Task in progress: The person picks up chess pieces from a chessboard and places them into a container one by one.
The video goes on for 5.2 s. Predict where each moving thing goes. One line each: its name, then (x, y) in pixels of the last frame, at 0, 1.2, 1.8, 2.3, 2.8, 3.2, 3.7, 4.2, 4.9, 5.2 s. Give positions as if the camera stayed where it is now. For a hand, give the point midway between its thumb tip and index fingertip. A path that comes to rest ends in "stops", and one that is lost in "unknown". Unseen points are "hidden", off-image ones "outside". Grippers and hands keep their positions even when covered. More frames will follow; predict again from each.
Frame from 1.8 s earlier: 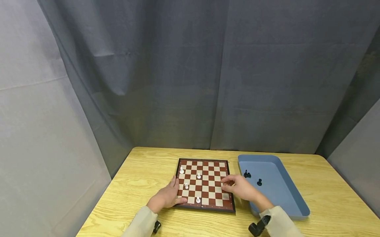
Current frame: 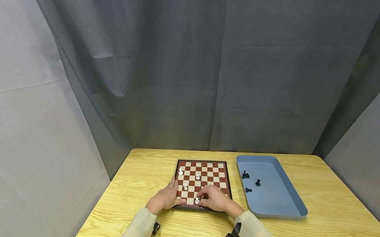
white chess piece: (197, 201) (198, 198) (206, 191) (214, 186) (222, 182) (228, 180) (237, 180) (247, 179) (259, 181) (261, 184)
right hand: (202, 197) (202, 197) (209, 190) (217, 185) (225, 182) (230, 180) (238, 180) (249, 179) (260, 182) (262, 185)

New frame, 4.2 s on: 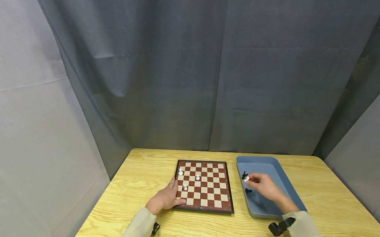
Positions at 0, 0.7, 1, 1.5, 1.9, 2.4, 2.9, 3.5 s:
white chess piece: (247, 179) (259, 181) (260, 185) (262, 189) (262, 196) (262, 196) (262, 196) hidden
right hand: (249, 180) (260, 183) (262, 186) (263, 189) (264, 189) (259, 185) (248, 179) (230, 177)

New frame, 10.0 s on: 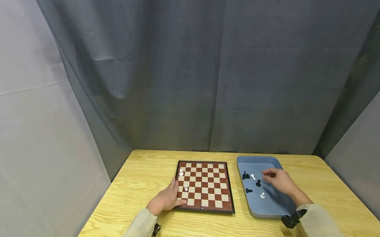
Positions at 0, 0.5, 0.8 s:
right hand: (265, 174) (244, 172) (235, 173)

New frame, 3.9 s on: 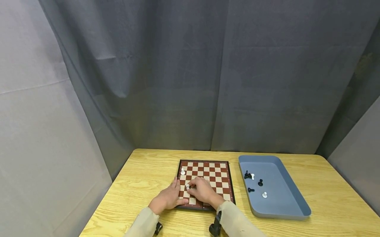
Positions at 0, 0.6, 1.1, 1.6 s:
white chess piece: (188, 186) (191, 185) (200, 184) (214, 179)
right hand: (193, 186) (196, 186) (205, 182) (219, 178)

